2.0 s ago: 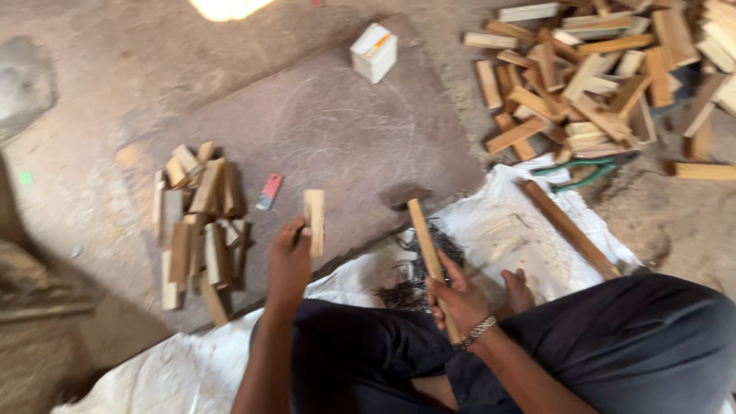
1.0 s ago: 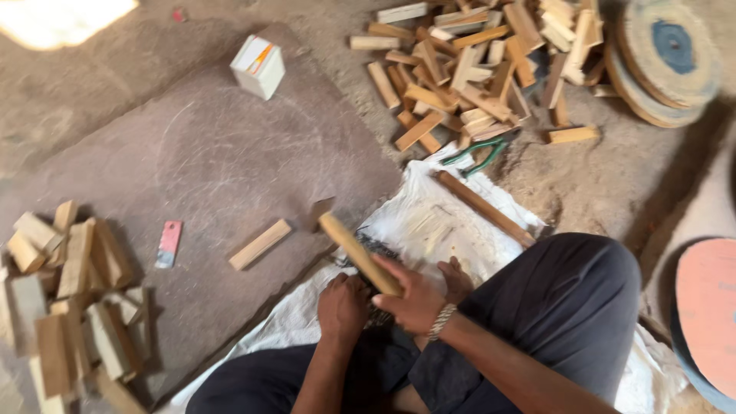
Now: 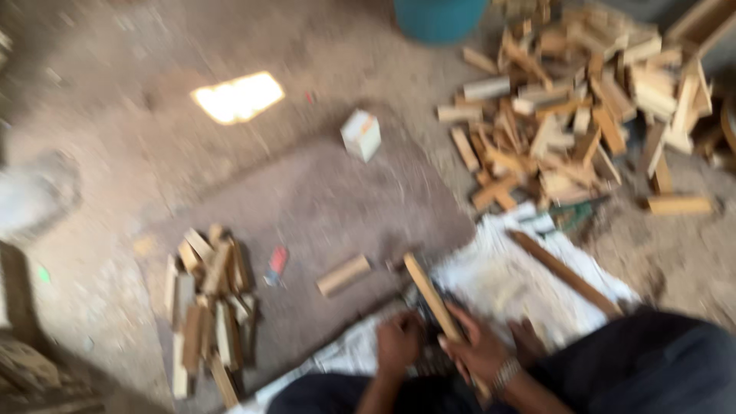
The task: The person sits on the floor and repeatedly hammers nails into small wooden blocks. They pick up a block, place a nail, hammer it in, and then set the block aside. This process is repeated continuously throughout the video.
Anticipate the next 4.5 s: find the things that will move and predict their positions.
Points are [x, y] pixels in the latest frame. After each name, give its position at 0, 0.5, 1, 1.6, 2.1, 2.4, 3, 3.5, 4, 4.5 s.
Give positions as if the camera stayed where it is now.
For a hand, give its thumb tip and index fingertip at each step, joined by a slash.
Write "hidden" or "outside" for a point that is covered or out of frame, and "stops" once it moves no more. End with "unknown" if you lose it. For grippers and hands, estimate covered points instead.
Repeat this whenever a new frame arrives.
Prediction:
wooden-handled hammer: [430, 297] [432, 301] [435, 302] [429, 293] [400, 274] [400, 276] [398, 283] [429, 295] [422, 282] [427, 290]
pale wooden block: [344, 276] [346, 276] [348, 277] [348, 277] [347, 276] [346, 276] [345, 275] [348, 275] [349, 274] [360, 265]
small dark nail: [405, 325] [356, 265] [360, 265] [367, 266] [368, 264] [367, 263] hidden hidden hidden hidden
left hand: [414, 318]/[417, 318] [360, 263]/[356, 256] [364, 264]/[361, 260] [371, 265]/[367, 258] [373, 265]/[351, 246] [372, 266]/[349, 246] [363, 266]/[337, 244] [343, 282]/[334, 259] [360, 272]/[360, 257] [369, 273]/[361, 251]
right hand: [440, 340]/[445, 303] [441, 351]/[448, 309] [446, 353]/[453, 310] [444, 342]/[444, 296] [424, 323]/[416, 282] [426, 327]/[423, 289] [429, 333]/[417, 295] [438, 336]/[449, 300] [454, 320]/[460, 283] [451, 325]/[458, 285]

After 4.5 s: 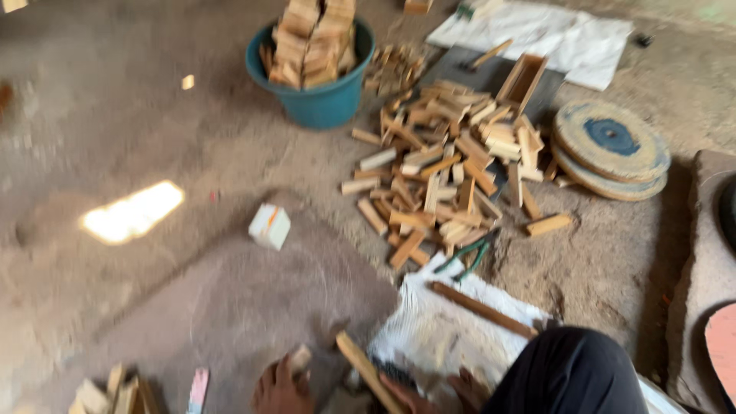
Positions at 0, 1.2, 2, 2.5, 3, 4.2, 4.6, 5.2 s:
wooden-handled hammer: [366, 370] [382, 369] [378, 371] [379, 372] [361, 368] [340, 371] [378, 377] [377, 383]
pale wooden block: [292, 366] [287, 377] [286, 379] [288, 380] [287, 380] [292, 377] [290, 377] [293, 322]
small dark nail: hidden [357, 407] [294, 358] [296, 359] [302, 357] hidden hidden hidden
left hand: [305, 370]/[291, 348] [359, 404]/[358, 398] [295, 359]/[294, 351] [299, 357]/[297, 353] [306, 358]/[297, 345] [303, 364]/[270, 340] [300, 366]/[278, 338] [310, 331]/[303, 330]
right hand: [396, 401]/[394, 355] outside/[397, 369] outside/[394, 376] outside/[396, 375] outside/[381, 371] [366, 409]/[359, 378] outside/[395, 379] outside

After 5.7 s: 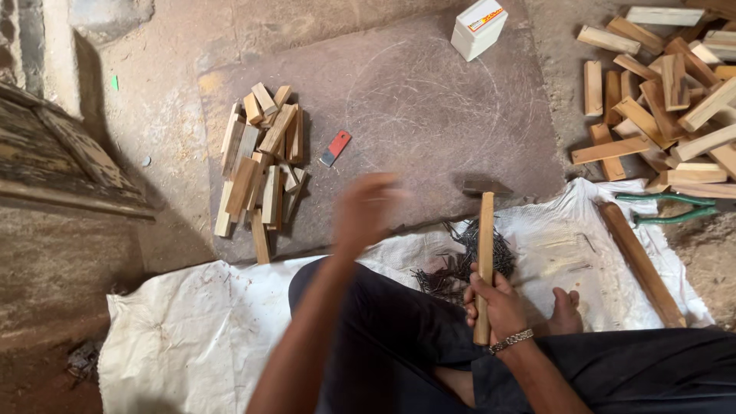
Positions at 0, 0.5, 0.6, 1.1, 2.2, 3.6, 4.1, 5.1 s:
wooden-handled hammer: [485, 244] [488, 246] [485, 247] [486, 249] [497, 247] [489, 257] [493, 259] [458, 211]
tan wooden block: [260, 237] [256, 229] [253, 241] [405, 186] stops
left hand: [394, 201]/[392, 190] [263, 239]/[254, 234] [253, 244]/[255, 237] [385, 194]/[391, 188] [463, 272]/[460, 265] [419, 179]/[419, 173] [427, 183]/[428, 177] [432, 188]/[414, 150]
right hand: [473, 276]/[469, 269] [477, 278]/[472, 271] [474, 278]/[469, 272] [476, 271]/[470, 256] [481, 279]/[493, 256] [475, 281]/[478, 280] [482, 281]/[499, 251] [460, 254]/[471, 217]

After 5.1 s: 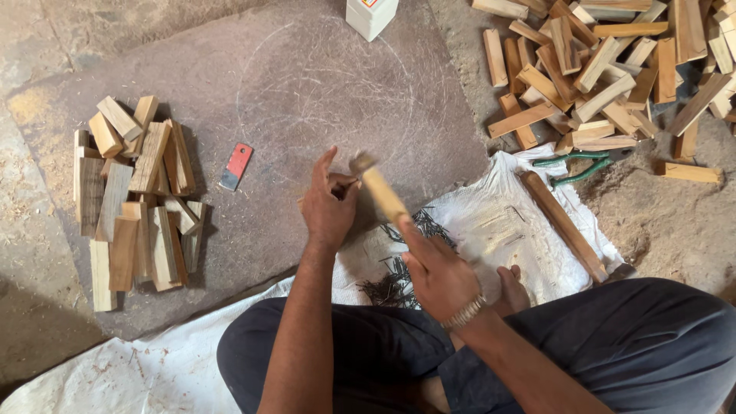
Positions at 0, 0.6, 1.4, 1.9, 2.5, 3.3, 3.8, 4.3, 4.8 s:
wooden-handled hammer: [394, 210] [391, 214] [419, 219] [422, 223] [394, 209] [422, 229] [426, 247] [423, 249] [420, 250]
small dark nail: hidden hidden hidden hidden hidden hidden [386, 248] [372, 235] [339, 181]
left hand: [360, 186]/[332, 149] [344, 188]/[319, 149] [327, 201]/[302, 189] [337, 188]/[334, 172] [403, 267]/[400, 257] [406, 260]/[402, 257] [388, 250]/[388, 245] [372, 239]/[374, 230] [341, 183]/[340, 175]
right hand: [406, 256]/[408, 215] [404, 261]/[404, 220] [403, 243]/[417, 198] [408, 239]/[421, 198] [398, 249]/[408, 204] [415, 261]/[427, 219] [420, 282]/[434, 237] [418, 283]/[430, 239] [416, 288]/[430, 243]

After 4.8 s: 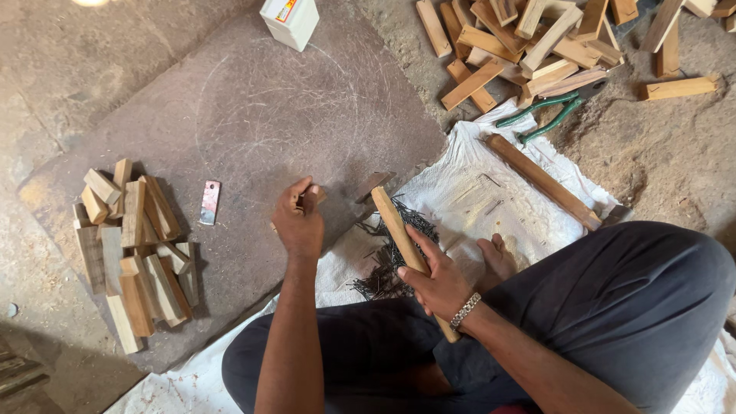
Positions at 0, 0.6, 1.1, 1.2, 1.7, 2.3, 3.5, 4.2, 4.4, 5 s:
wooden-handled hammer: [399, 236] [403, 237] [386, 224] [376, 214] [356, 199] [364, 181] [387, 239] [402, 237] stops
tan wooden block: [299, 208] [298, 210] [299, 210] [298, 210] [299, 208] [301, 207] [327, 118] [455, 47] [496, 24] outside
pale wooden block: [162, 287] [162, 287] [162, 287] [162, 287] [162, 287] [162, 287] [162, 287] [160, 275] [159, 276] [311, 205]
left hand: [312, 189]/[310, 182] [315, 190]/[315, 185] [323, 190]/[308, 174] [324, 191]/[302, 171] [328, 189]/[300, 169] [314, 195]/[287, 168] [351, 135]/[349, 132] [187, 276]/[160, 290] [182, 280]/[168, 289] [298, 209]/[300, 206]
right hand: [400, 273]/[409, 226] [400, 274]/[410, 227] [395, 263]/[396, 215] [391, 258]/[389, 212] [380, 249]/[373, 203] [376, 246]/[380, 208] [384, 265]/[393, 228] [397, 259]/[403, 221] [398, 258]/[402, 219] [395, 264]/[402, 223]

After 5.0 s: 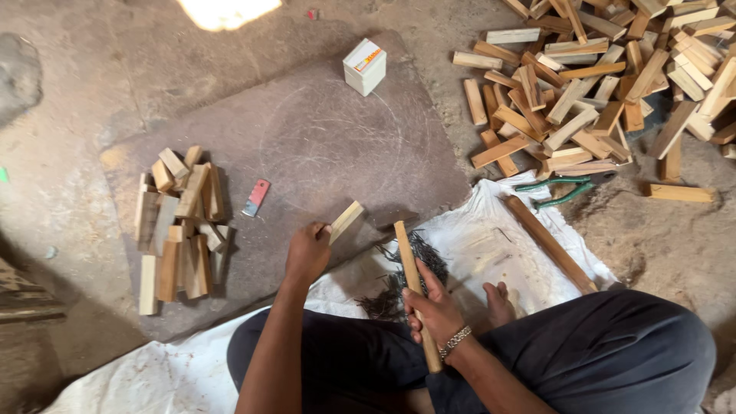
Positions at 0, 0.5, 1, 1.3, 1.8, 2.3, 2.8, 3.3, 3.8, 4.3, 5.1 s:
wooden-handled hammer: [412, 274] [414, 253] [412, 258] [417, 271] [415, 272] [414, 275] [418, 277] [413, 264] [377, 233] [375, 233] [422, 266]
pale wooden block: [343, 222] [328, 220] [328, 220] [328, 220] [328, 220] [332, 221] [328, 222] [325, 221] [325, 221] [325, 220] [316, 216]
small dark nail: hidden hidden hidden hidden [364, 267] [338, 212] [339, 210] [346, 211] [348, 213] hidden hidden
left hand: [327, 226]/[328, 225] [375, 268]/[364, 259] [405, 298]/[403, 294] [402, 292]/[398, 289] [368, 267]/[366, 266] [339, 216]/[338, 213] [342, 212]/[340, 207] [347, 216]/[346, 204] [350, 216]/[340, 195] [343, 219]/[322, 186] [311, 235]/[302, 216]
right hand: [404, 293]/[416, 260] [408, 288]/[421, 245] [412, 293]/[421, 248] [412, 303]/[426, 263] [406, 302]/[420, 263] [406, 304]/[420, 265] [409, 307]/[422, 268] [410, 302]/[420, 255] [390, 275]/[387, 229] [390, 278]/[385, 237] [417, 297]/[430, 254]

